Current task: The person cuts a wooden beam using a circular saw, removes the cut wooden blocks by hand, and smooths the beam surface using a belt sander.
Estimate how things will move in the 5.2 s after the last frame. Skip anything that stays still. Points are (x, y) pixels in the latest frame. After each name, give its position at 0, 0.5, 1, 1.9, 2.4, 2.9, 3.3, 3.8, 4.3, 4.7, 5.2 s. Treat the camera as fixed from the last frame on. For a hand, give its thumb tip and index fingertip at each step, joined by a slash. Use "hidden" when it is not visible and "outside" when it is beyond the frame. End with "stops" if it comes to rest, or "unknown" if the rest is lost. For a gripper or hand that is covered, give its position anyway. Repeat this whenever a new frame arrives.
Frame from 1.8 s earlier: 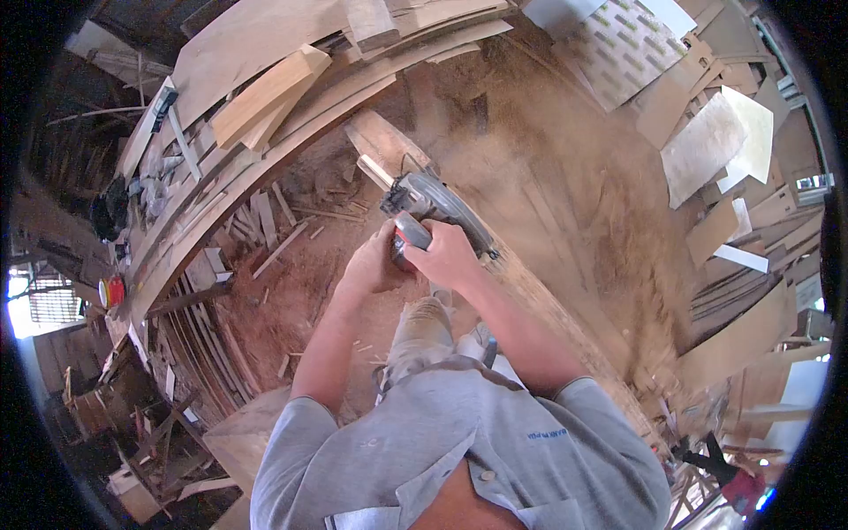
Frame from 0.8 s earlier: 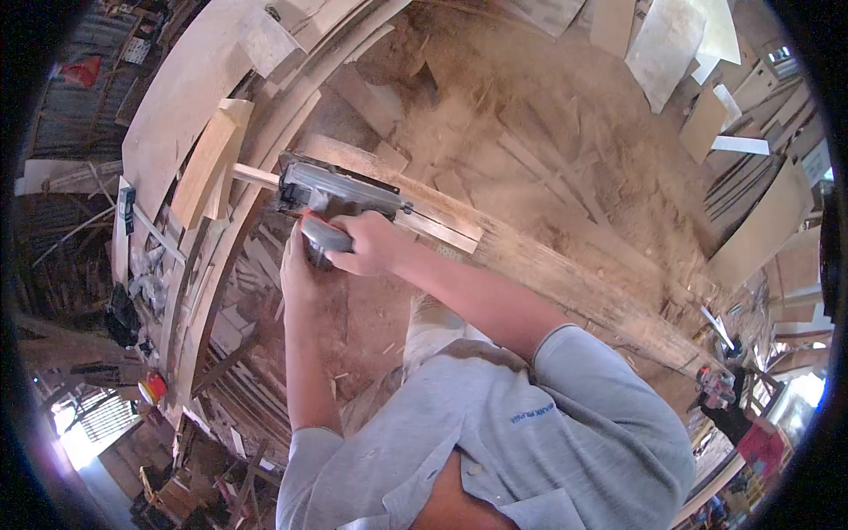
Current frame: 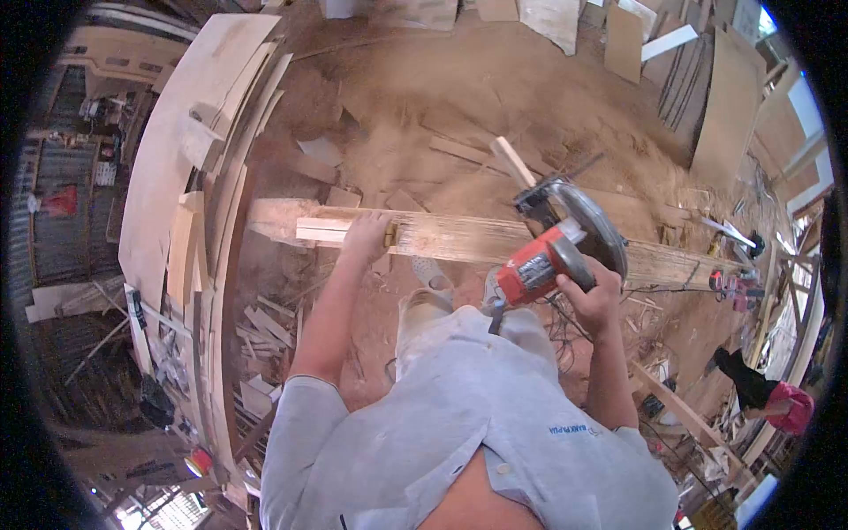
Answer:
red and grey circular saw: (559, 245) (607, 257) (599, 248) (487, 247) (453, 261) (420, 252) (404, 246) (381, 243) (366, 239) (350, 237) (336, 236)
pale wooden block: (342, 232) (367, 230) (418, 230) (342, 226) stops
left hand: (386, 244)/(387, 217) (388, 254)/(388, 215) (398, 242)/(404, 221) (412, 264)/(384, 242) (482, 313)/(426, 275) (452, 305)/(401, 263) (435, 302)/(387, 261) (413, 297)/(367, 257) (396, 295)/(350, 255) (378, 292)/(336, 252) (357, 290)/(322, 254)
right hand: (560, 280)/(569, 257) (611, 293)/(615, 275) (592, 283)/(595, 264) (504, 294)/(496, 266) (467, 299)/(464, 275) (426, 290)/(431, 273) (408, 290)/(412, 271) (382, 286)/(387, 268) (362, 281)/(368, 265) (343, 279)/(349, 265) (325, 276)/(332, 264)

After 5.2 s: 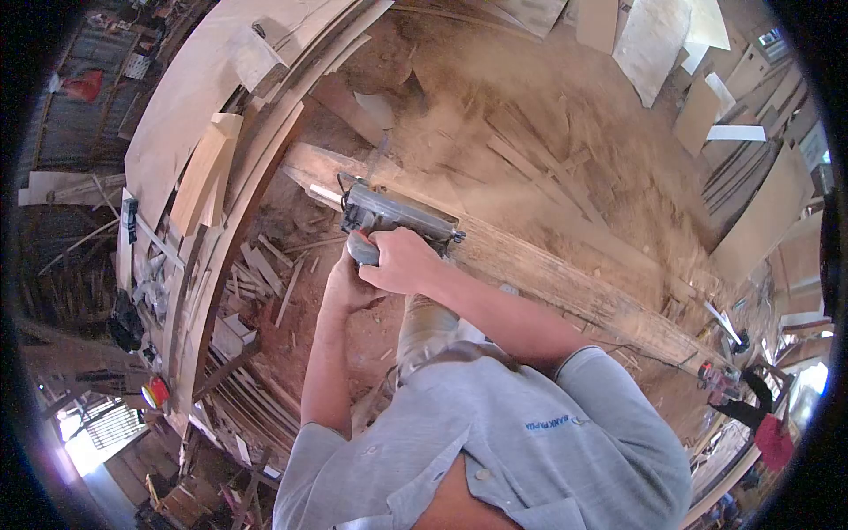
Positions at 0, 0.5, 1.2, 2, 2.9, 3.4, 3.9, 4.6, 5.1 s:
red and grey circular saw: (388, 223) (374, 218) (353, 208) (340, 214) (622, 303) (551, 303) (485, 268) (460, 256) (426, 242)
pale wooden block: (379, 198) (379, 198) (379, 198) (379, 198) (440, 223) (398, 208) (383, 204) stops
left hand: (392, 286)/(361, 232) (374, 281)/(351, 231) (352, 269)/(336, 230) (356, 273)/(310, 229) (439, 244)/(445, 211) (386, 221)/(390, 176) (500, 323)/(462, 289) (483, 315)/(441, 278) (449, 303)/(409, 267)
right hand: (370, 271)/(378, 255) (349, 262)/(363, 255) (327, 252)/(344, 245) (355, 272)/(351, 244) (617, 346)/(622, 325) (571, 356)/(567, 328) (505, 312)/(505, 286) (470, 304)/(471, 283) (429, 290)/(434, 269)

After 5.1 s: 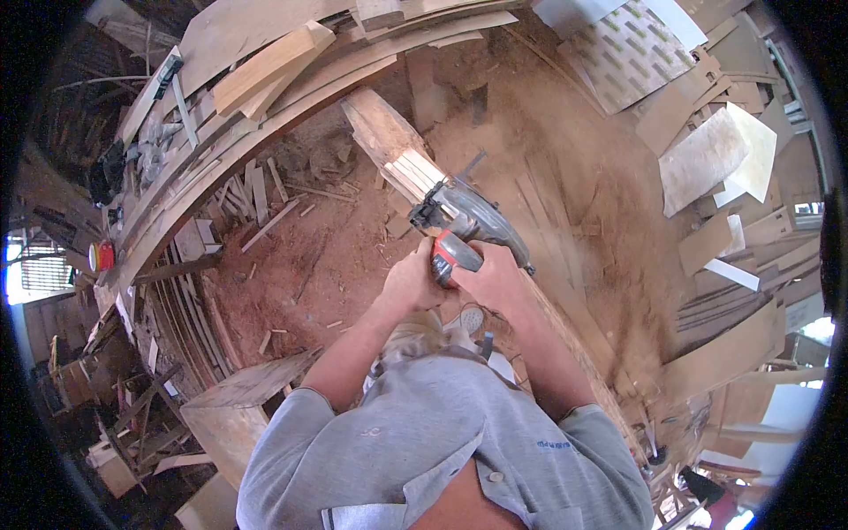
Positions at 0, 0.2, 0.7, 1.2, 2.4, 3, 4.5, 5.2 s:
red and grey circular saw: (464, 228) (456, 219) (432, 195) (414, 176) (522, 251) (597, 344) (578, 360) (579, 365)
left hand: (454, 292)/(431, 244) (450, 286)/(426, 242) (423, 260)/(402, 211) (405, 236)/(386, 192) (489, 310)/(485, 248) (592, 343)/(592, 321) (551, 358)/(560, 333) (552, 361)/(561, 331)
right hand: (455, 269)/(462, 255) (447, 261)/(454, 244) (417, 230)/(425, 216) (392, 202)/(403, 200) (494, 319)/(503, 291) (550, 361)/(567, 338) (581, 400)/(568, 401) (550, 406)/(614, 386)

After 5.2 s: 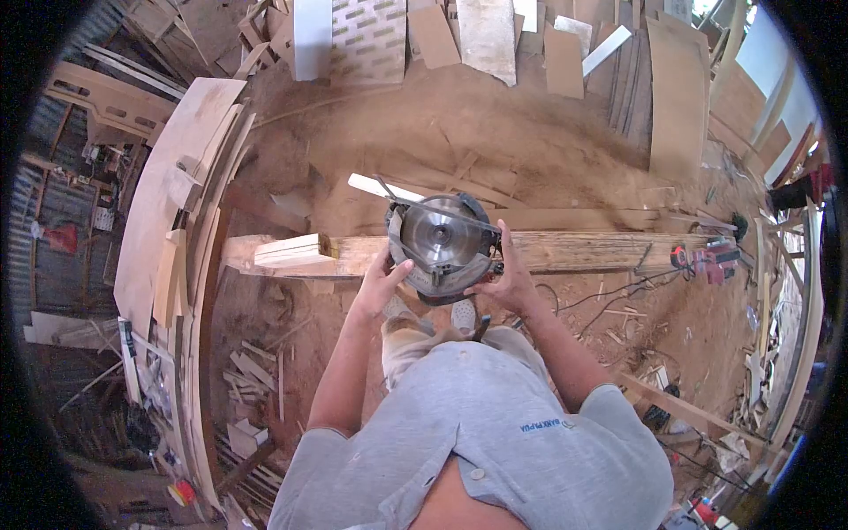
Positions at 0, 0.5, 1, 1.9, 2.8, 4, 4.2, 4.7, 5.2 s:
red and grey circular saw: (443, 242) (441, 243) (439, 244) (440, 241) (413, 241) (324, 250) (323, 249) (304, 252) (286, 256)
left hand: (411, 263)/(405, 239) (412, 265)/(405, 240) (412, 263)/(404, 238) (411, 265)/(403, 240) (393, 227)/(394, 230) (350, 291)/(335, 287) (348, 291)/(334, 286) (329, 295)/(315, 285) (311, 297)/(300, 287)
right hand: (466, 295)/(504, 221) (470, 290)/(498, 235) (491, 271)/(497, 254) (486, 286)/(489, 293) (423, 300)/(416, 270) (332, 267)/(338, 258) (329, 267)/(335, 259) (310, 275)/(315, 265) (291, 274)/(297, 267)

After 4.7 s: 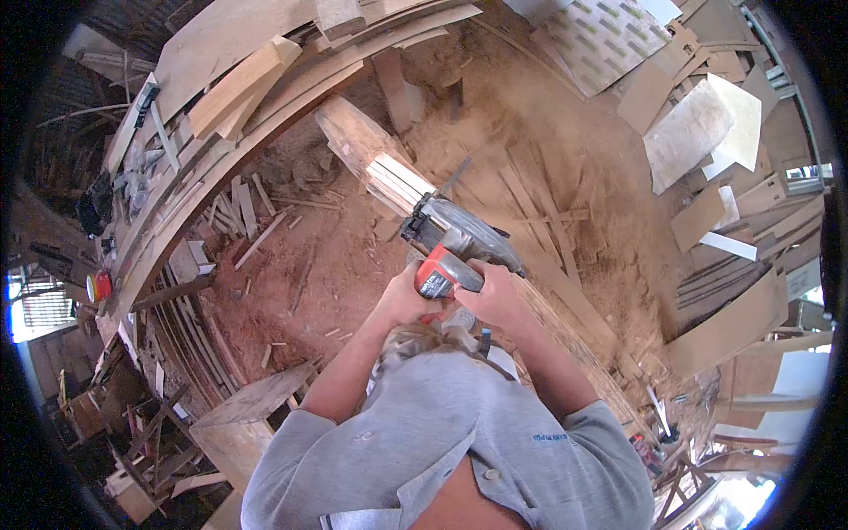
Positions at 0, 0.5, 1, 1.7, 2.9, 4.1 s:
red and grey circular saw: (456, 241) (432, 223) (400, 200) (377, 182) (379, 171) (608, 383)
left hand: (446, 305)/(428, 269) (424, 289)/(411, 256) (396, 261)/(383, 232) (364, 235)/(359, 210) (358, 231)/(337, 190) (434, 174)/(410, 182)
right hand: (459, 290)/(463, 274) (435, 267)/(442, 257) (399, 240)/(404, 228) (364, 213)/(372, 199) (373, 228)/(375, 203) (592, 407)/(599, 397)

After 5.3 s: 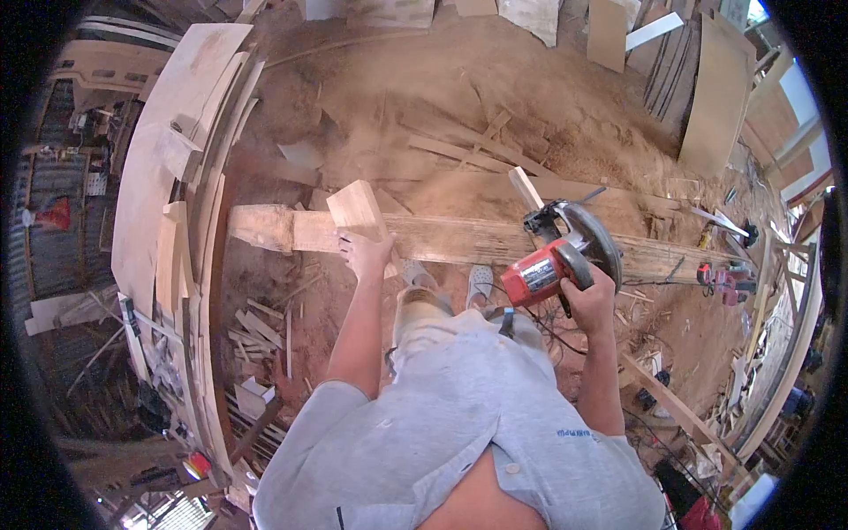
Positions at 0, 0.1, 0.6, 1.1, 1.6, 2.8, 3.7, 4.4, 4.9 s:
red and grey circular saw: (564, 252) (565, 253) (548, 261) (547, 253) (549, 239) (541, 273) stops
pale wooden block: (358, 220) (359, 218) (327, 220) (353, 212) (354, 209) (442, 325) (385, 371) (409, 380) (416, 408)
pale wooden block: hidden hidden hidden hidden hidden hidden (448, 410) (463, 451) (440, 445)
left hand: (390, 235)/(336, 233) (383, 237)/(334, 226) (344, 242)/(312, 229) (363, 225)/(332, 225) (371, 232)/(345, 227) (431, 366)/(396, 344) (353, 416)/(399, 372) (409, 457)/(415, 383) (419, 455)/(404, 388)
right hand: (566, 280)/(570, 264) (566, 281)/(570, 265) (554, 287)/(558, 268) (548, 274)/(555, 256) (528, 280)/(523, 259) (512, 358)/(515, 323) (455, 434)/(443, 360) (429, 477)/(479, 420) (418, 470)/(441, 408)

